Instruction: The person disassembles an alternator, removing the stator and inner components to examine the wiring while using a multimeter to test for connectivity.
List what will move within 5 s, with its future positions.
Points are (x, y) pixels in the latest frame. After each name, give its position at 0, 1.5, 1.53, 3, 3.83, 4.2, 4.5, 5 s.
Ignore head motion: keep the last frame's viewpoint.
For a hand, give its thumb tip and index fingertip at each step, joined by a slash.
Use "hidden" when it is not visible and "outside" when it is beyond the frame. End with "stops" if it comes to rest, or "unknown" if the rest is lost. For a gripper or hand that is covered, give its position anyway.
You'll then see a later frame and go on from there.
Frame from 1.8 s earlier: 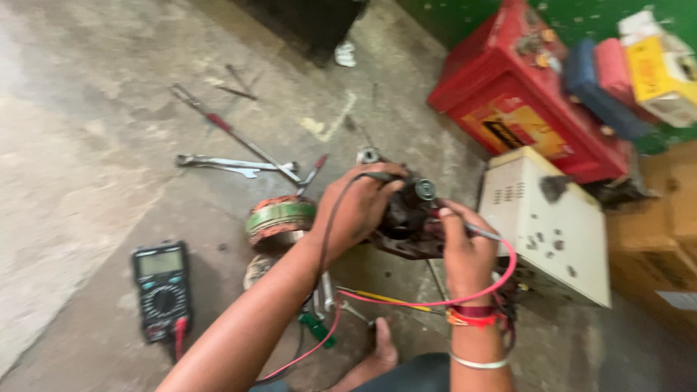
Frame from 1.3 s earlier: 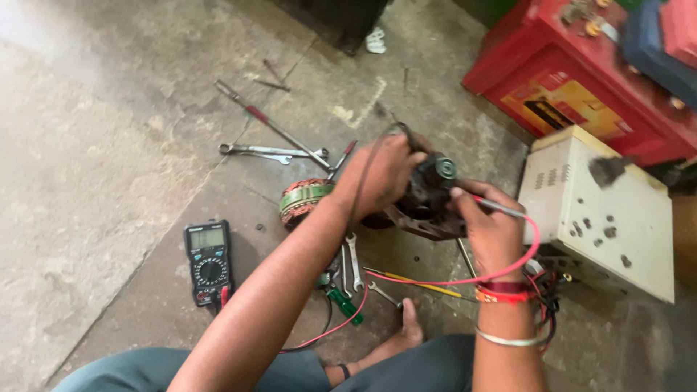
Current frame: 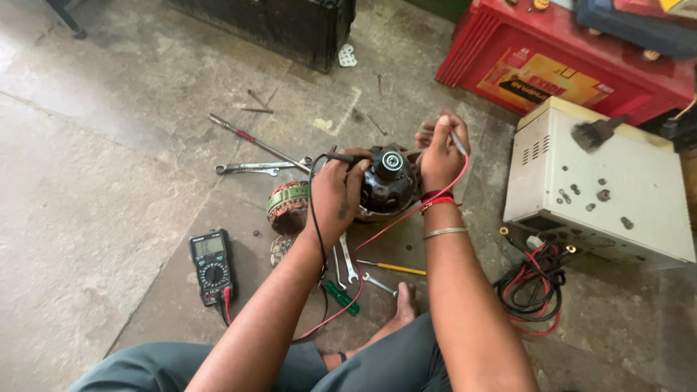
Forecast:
red multimeter probe: (456, 140) (440, 160) (440, 160) (447, 153) (445, 154) (447, 154) (445, 152) (453, 149)
black multimeter probe: (344, 158) (346, 127) (346, 127) (347, 131) (345, 128) stops
left hand: (364, 161)/(367, 154) (367, 139)/(366, 136) (367, 139)/(366, 136) (361, 142)/(361, 135) stops
right hand: (445, 118)/(440, 114) (414, 155)/(414, 151) (414, 155)/(414, 150) (417, 154)/(415, 154) (413, 155)/(412, 156) (414, 155)/(413, 157) (414, 153)/(412, 154) (417, 151)/(414, 151)

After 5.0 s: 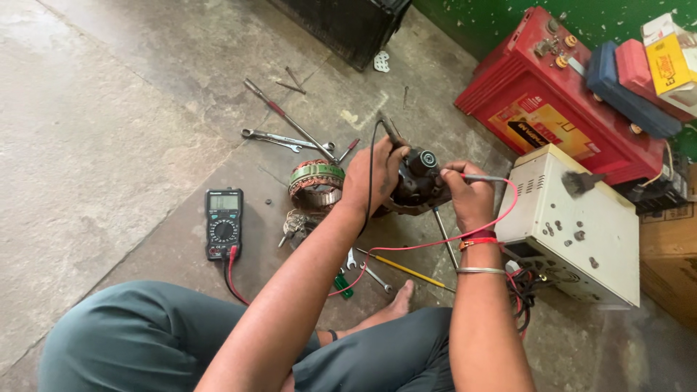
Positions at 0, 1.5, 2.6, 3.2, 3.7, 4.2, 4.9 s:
red multimeter probe: (479, 177) (474, 175) (477, 178) (478, 176) (478, 176) (510, 205) (405, 298)
black multimeter probe: (391, 133) (383, 136) (391, 137) (391, 135) (393, 137) (347, 253) (338, 297)
left hand: (404, 150)/(401, 148) (403, 149)/(401, 144) (404, 152)/(401, 148) (406, 150)/(401, 148) (408, 150)/(406, 147) (357, 263)/(351, 256) (302, 333)/(304, 321)
right hand: (447, 172)/(443, 171) (442, 171)/(438, 171) (442, 174)/(438, 174) (443, 172)/(440, 173) (444, 172)/(441, 173) (463, 183)/(462, 176) (359, 317)/(349, 302)

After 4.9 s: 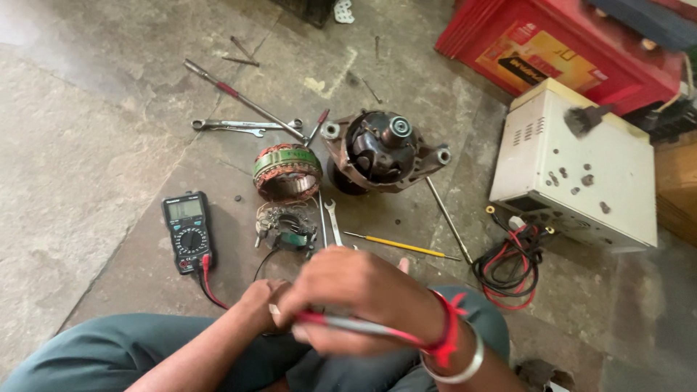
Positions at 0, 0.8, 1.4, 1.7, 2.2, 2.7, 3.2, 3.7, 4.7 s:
red multimeter probe: (346, 323) hidden hidden (365, 258) (310, 291) stops
black multimeter probe: (316, 284) (315, 318) (309, 315) (297, 296) stops
copper stator with attached rectifier: (288, 191) (288, 191) (288, 191) (288, 191) (288, 191) (265, 186) (271, 185) (266, 188) (242, 208)
left hand: (291, 317)/(293, 303) (301, 319)/(298, 315) (295, 309)/(297, 291) (288, 294)/(279, 291) (236, 228)/(223, 184) (257, 204)/(232, 154) (257, 194)/(239, 159) (253, 187)/(238, 164) (199, 168)/(251, 145)
right hand: (307, 338)/(294, 321) (319, 283)/(323, 276) (345, 294)/(348, 274) (349, 270)/(344, 255) (314, 277)/(308, 272) (284, 264)/(282, 207) (295, 250)/(280, 223) (302, 233)/(281, 211) (277, 251)/(266, 217)

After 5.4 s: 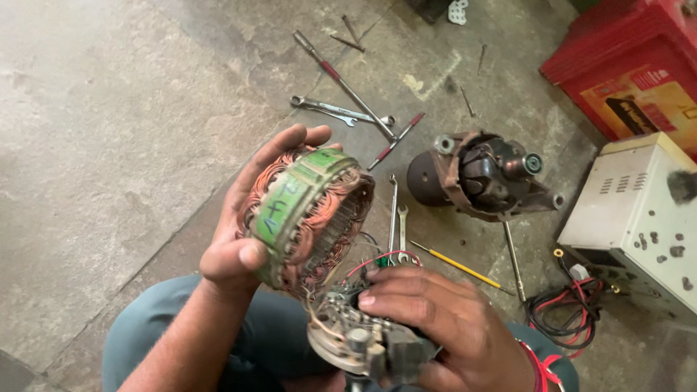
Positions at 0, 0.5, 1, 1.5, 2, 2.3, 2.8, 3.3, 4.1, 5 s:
copper stator with attached rectifier: (327, 250) (324, 253) (337, 259) (336, 243) (345, 201) (354, 211) (353, 217) (348, 217) (348, 218) (166, 123)
left hand: (257, 249)/(300, 132) (267, 271)/(302, 153) (284, 273)/(319, 154) (286, 228)/(315, 143) (274, 178)/(314, 167) (298, 187)/(327, 171) (307, 192)/(342, 161) (305, 189)/(339, 165) (309, 189)/(340, 167) (96, 166)/(170, 105)
right hand: (386, 359)/(370, 299) (393, 361)/(386, 304) (400, 335)/(402, 304) (388, 323)/(427, 261) (357, 279)/(435, 183) (360, 268)/(442, 171) (370, 276)/(415, 173) (363, 277)/(408, 174) (361, 281)/(396, 173) (387, 201)/(388, 191)

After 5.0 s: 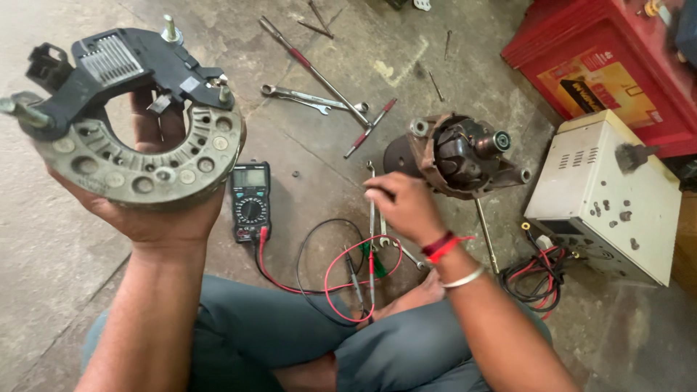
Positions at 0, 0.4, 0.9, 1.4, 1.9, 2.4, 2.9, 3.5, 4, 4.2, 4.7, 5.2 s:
copper stator with attached rectifier: (139, 118) (243, 127) (343, 154) (398, 182) (386, 195) (373, 212) (360, 213) (359, 213) (360, 214) (355, 209) (315, 186) (375, 290)
small dark nut: (295, 173) (316, 182) (420, 214) (429, 250) (394, 266) (386, 276) (383, 257) (373, 256) (371, 251) hidden hidden hidden
left hand: (62, 165)/(143, 99) (141, 137)/(198, 81) (250, 133)/(311, 104) (320, 149)/(385, 131) (314, 155)/(376, 128) (306, 163)/(372, 143) (296, 165)/(358, 148) (297, 170)/(356, 150) (300, 170)/(355, 152) (290, 165)/(352, 150) (296, 155)/(351, 144) (391, 225)/(416, 215)
right hand: (368, 192)/(368, 183) (315, 183)/(318, 168) (442, 210)/(455, 194) (444, 247)/(461, 232) (412, 263)/(432, 252) (391, 282)/(414, 276) (376, 279)/(398, 253) (377, 273)/(398, 255) (382, 273)/(395, 249) (454, 286)/(478, 252) (633, 205)/(626, 206) (660, 232)/(653, 228)

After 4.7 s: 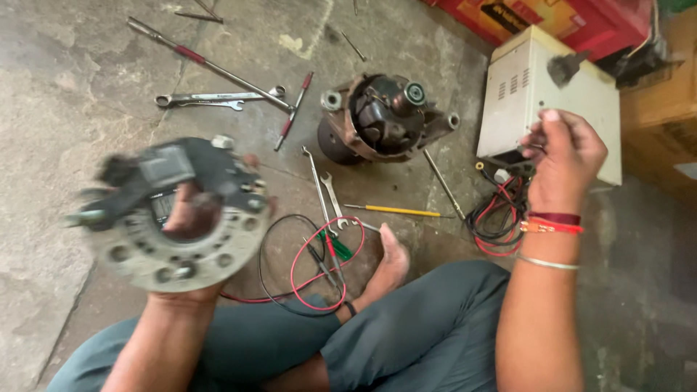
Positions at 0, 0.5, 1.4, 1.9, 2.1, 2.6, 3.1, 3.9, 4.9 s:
copper stator with attached rectifier: (176, 213) (300, 293) (289, 303) (326, 304) (308, 311) (262, 348) (200, 381) (245, 349) (261, 342)
alternator rear housing with white liner: hidden (677, 381) (677, 381) (623, 377) outside outside outside outside outside
left hand: (132, 189)/(208, 150) (294, 221)/(324, 199) (333, 266)/(373, 242) (250, 300)/(303, 251) (224, 321)/(281, 257) (157, 381)/(217, 288) outside/(176, 305) outside/(180, 300) (157, 374)/(218, 289)
right hand: (548, 114)/(542, 116) (577, 136)/(570, 132) (498, 335)/(472, 333) (520, 319)/(506, 306) (575, 316)/(556, 283) (465, 342)/(432, 285) (449, 348)/(405, 289) (524, 329)/(460, 271) (474, 295)/(433, 255)

